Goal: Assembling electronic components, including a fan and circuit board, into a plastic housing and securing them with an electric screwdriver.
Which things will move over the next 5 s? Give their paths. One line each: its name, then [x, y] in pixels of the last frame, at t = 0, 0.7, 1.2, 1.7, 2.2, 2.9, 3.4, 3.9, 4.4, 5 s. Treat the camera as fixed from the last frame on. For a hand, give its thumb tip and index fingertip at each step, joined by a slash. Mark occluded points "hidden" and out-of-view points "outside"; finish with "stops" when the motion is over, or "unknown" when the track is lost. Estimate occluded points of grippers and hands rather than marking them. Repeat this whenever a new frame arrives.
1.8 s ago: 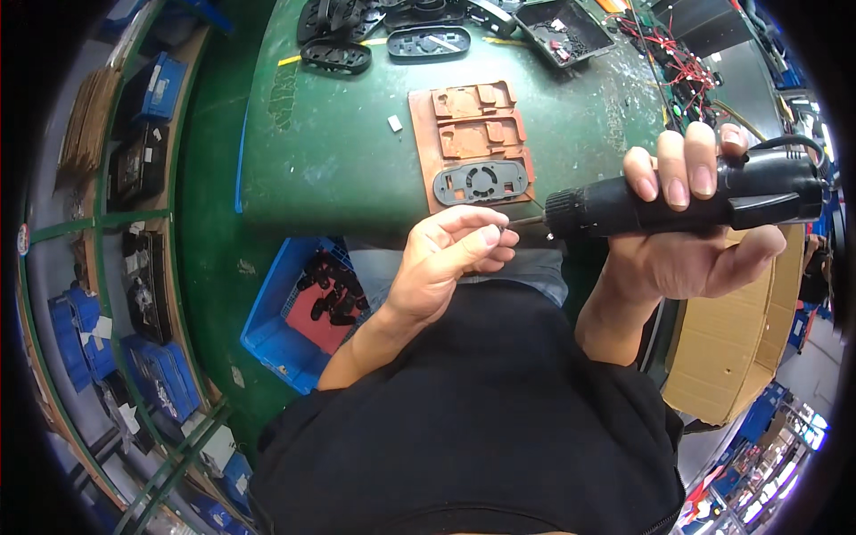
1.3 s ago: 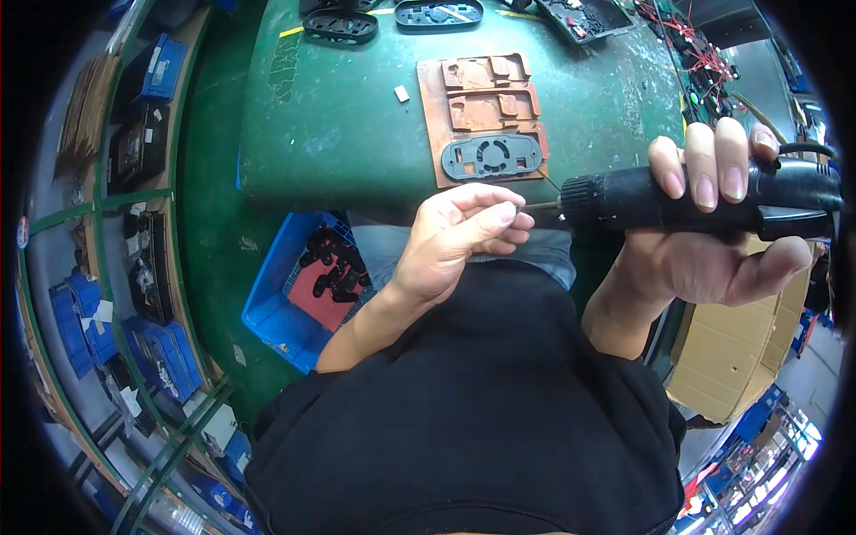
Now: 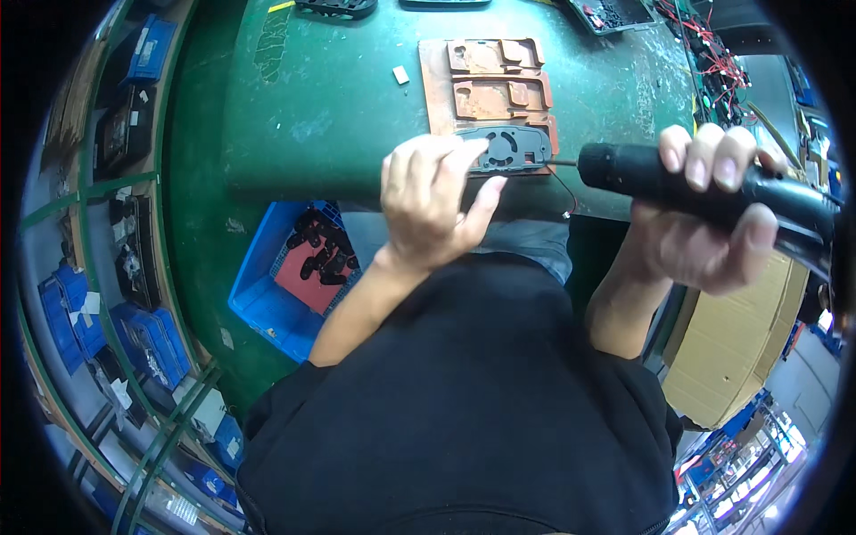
black electric screwdriver: [709, 185] [648, 109] [629, 114] [612, 118] [616, 127] [713, 139] [739, 235] [698, 184] [644, 167] [658, 163]
black oval plastic housing with fan: [499, 148] [495, 153] [499, 154] [497, 155] [498, 155] [502, 154] [493, 122] [391, 166] [324, 196] [307, 284]
left hand: [494, 177]/[483, 144] [506, 178]/[502, 152] [510, 180]/[502, 153] [515, 177]/[509, 155] [518, 178]/[511, 154] [516, 179]/[510, 152] [512, 150]/[482, 98] [314, 146]/[421, 122] [354, 189]/[356, 155] [295, 285]/[304, 278]
right hand: [771, 262]/[779, 156] [690, 155]/[691, 62] [661, 171]/[661, 64] [624, 169]/[622, 68] [637, 176]/[629, 84] [805, 237]/[790, 104] [757, 269]/[757, 166] [684, 184]/[671, 98] [665, 162]/[647, 85] [691, 156]/[679, 94]

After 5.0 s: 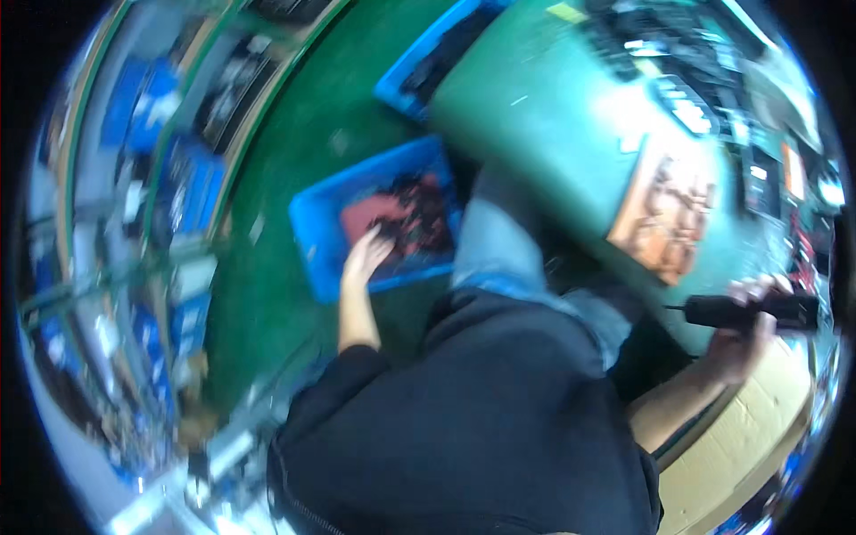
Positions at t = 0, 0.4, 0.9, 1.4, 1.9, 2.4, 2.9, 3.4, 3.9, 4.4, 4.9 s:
black electric screwdriver: [749, 312] [778, 303] [787, 234] [765, 175] [782, 190] stops
black oval plastic housing: [682, 104] [682, 104] [682, 104] [682, 104] [682, 104] [682, 104] [682, 104] [682, 104] [682, 104] [682, 104] [640, 57]
small black fan with red wire: hidden hidden hidden hidden [819, 271] [631, 282] [653, 247] [652, 240] stops
left hand: [373, 229]/[382, 229] [560, 182]/[569, 144] [739, 245]/[744, 220] [717, 194]/[727, 169] [717, 200]/[732, 161] [638, 278]/[648, 262] [655, 242]/[658, 231] [643, 253]/[654, 238] [642, 250]/[646, 240] [673, 129]/[686, 115] [632, 64]/[638, 66]
right hand: [766, 319]/[776, 276] [725, 312]/[739, 258] [765, 349]/[771, 342] [773, 273]/[776, 280] [815, 260]/[830, 275] [614, 303]/[659, 279] [664, 270]/[669, 261] [672, 272]/[674, 258] [666, 272]/[679, 257] [677, 293]/[691, 282] [678, 301]/[691, 290]

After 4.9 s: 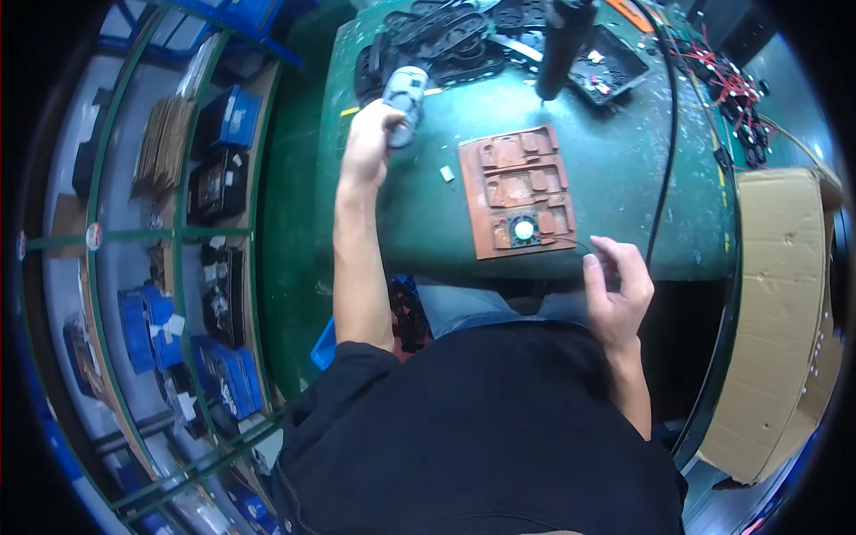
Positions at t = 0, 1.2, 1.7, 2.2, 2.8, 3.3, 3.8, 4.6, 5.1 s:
black electric screwdriver: [563, 45] [563, 45] [563, 45] [691, 73] [746, 215] [737, 228] [721, 223] [674, 234] [681, 251]
black oval plastic housing: [403, 104] [529, 232] stops
left hand: [407, 112]/[414, 107] [515, 254]/[508, 214] [510, 247]/[496, 211] [493, 169]/[493, 169] [576, 69]/[580, 68] [591, 56]/[576, 51] [533, 249]/[541, 240] [544, 265]/[561, 260] [553, 265]/[568, 257]
right hand: [595, 258]/[598, 240] [564, 253]/[560, 205] [584, 197]/[605, 154] [690, 53]/[668, 38] [753, 235]/[752, 185] [705, 254]/[743, 193] [745, 237]/[724, 153] [775, 293]/[679, 138] [762, 350]/[706, 181]

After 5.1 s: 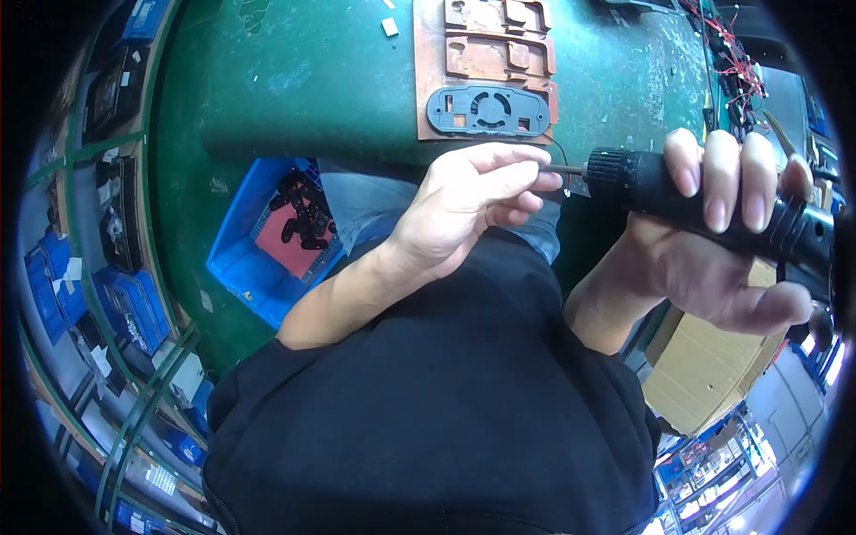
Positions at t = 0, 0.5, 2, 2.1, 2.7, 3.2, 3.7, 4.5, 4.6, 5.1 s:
black electric screwdriver: [716, 203] [715, 219] [706, 157] [697, 134] [665, 101] [654, 95] [652, 103] [646, 107] [643, 101] [657, 98]
black oval plastic housing: [488, 110] [488, 110] [488, 110] [494, 110] [502, 121] [507, 121] stops
left hand: [529, 163]/[544, 156] [528, 165]/[547, 161] [497, 138]/[484, 79] [505, 137]/[496, 78] [510, 148]/[503, 103] [514, 146]/[505, 106] [516, 146]/[503, 104] [522, 145]/[511, 113] stops
right hand: [787, 354]/[806, 169] [750, 392]/[793, 227] [778, 334]/[780, 121] [783, 300]/[760, 87] [758, 253]/[689, 31] [764, 239]/[677, 25] [747, 266]/[663, 33] [731, 233]/[631, 35] [726, 239]/[638, 31] [703, 216]/[622, 24]

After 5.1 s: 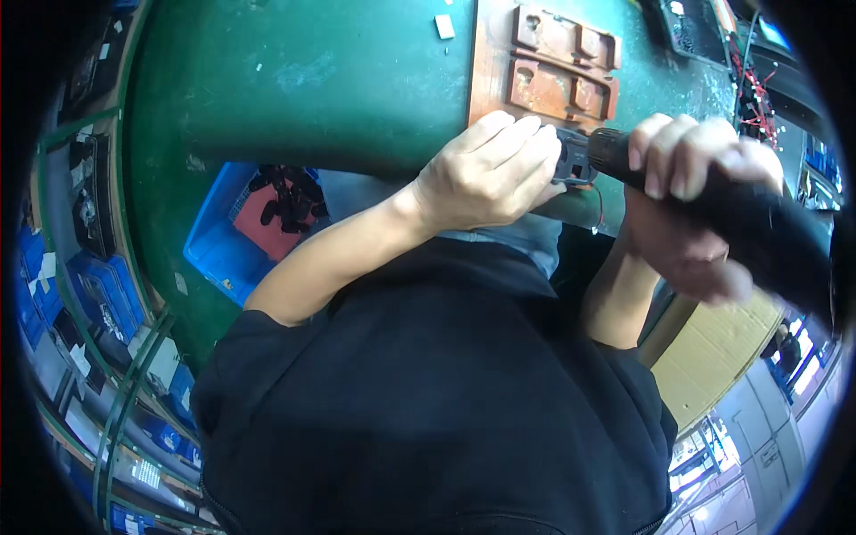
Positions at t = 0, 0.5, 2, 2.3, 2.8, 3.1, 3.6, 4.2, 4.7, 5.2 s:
black electric screwdriver: [725, 207] [792, 308] [775, 341] [745, 377] [740, 385] [736, 404] [742, 394] [759, 321] [728, 260] [693, 276]
black oval plastic housing: [556, 155] [565, 154] [543, 149] stops
left hand: [558, 181]/[556, 145] [578, 139]/[589, 107] [523, 205]/[533, 191] [541, 252]/[549, 237] [548, 255]/[556, 243] [550, 253]/[558, 240] [531, 237]/[541, 217] [503, 164]/[515, 120] [503, 164]/[518, 123] [507, 167]/[520, 126]
right hand: [733, 343]/[743, 161] [766, 289]/[761, 221] [729, 323]/[736, 234] [763, 387]/[783, 300] [753, 406]/[785, 326] [734, 419]/[775, 335] [742, 423]/[783, 330] [729, 363]/[775, 241] [716, 346]/[753, 213] [684, 376]/[731, 237]

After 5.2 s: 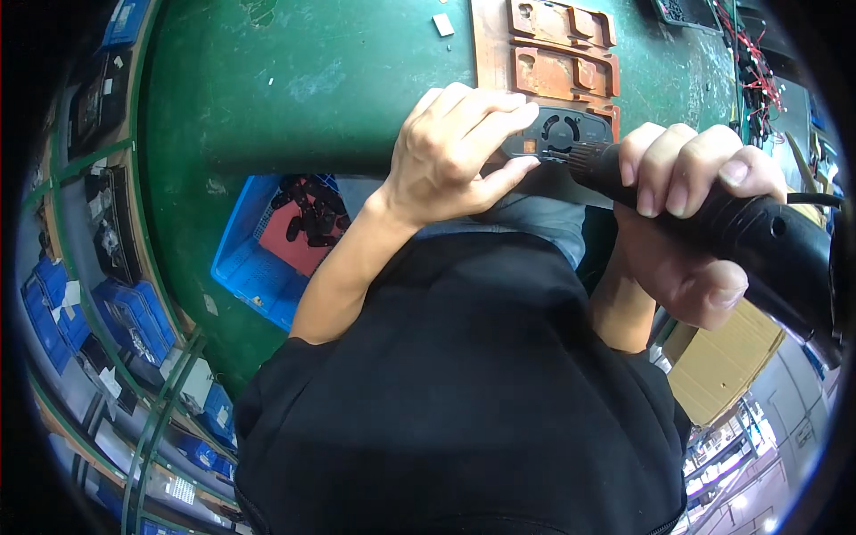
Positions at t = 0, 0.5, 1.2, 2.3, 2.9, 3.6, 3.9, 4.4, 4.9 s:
black electric screwdriver: [709, 214] [689, 224] [803, 269] [703, 17] stops
small black fan with red wire: hidden hidden hidden hidden hidden [742, 290] [636, 294] [558, 141] [551, 123]
left hand: [524, 157]/[531, 114] [531, 159]/[538, 115] [554, 164]/[556, 100] [281, 245]/[285, 246] [348, 182]/[345, 184] [634, 311]/[653, 273] [619, 297]/[635, 265] [567, 129]/[565, 116] [549, 138]/[552, 119]
right hand: [719, 337]/[743, 184] [690, 349]/[716, 200] unknown

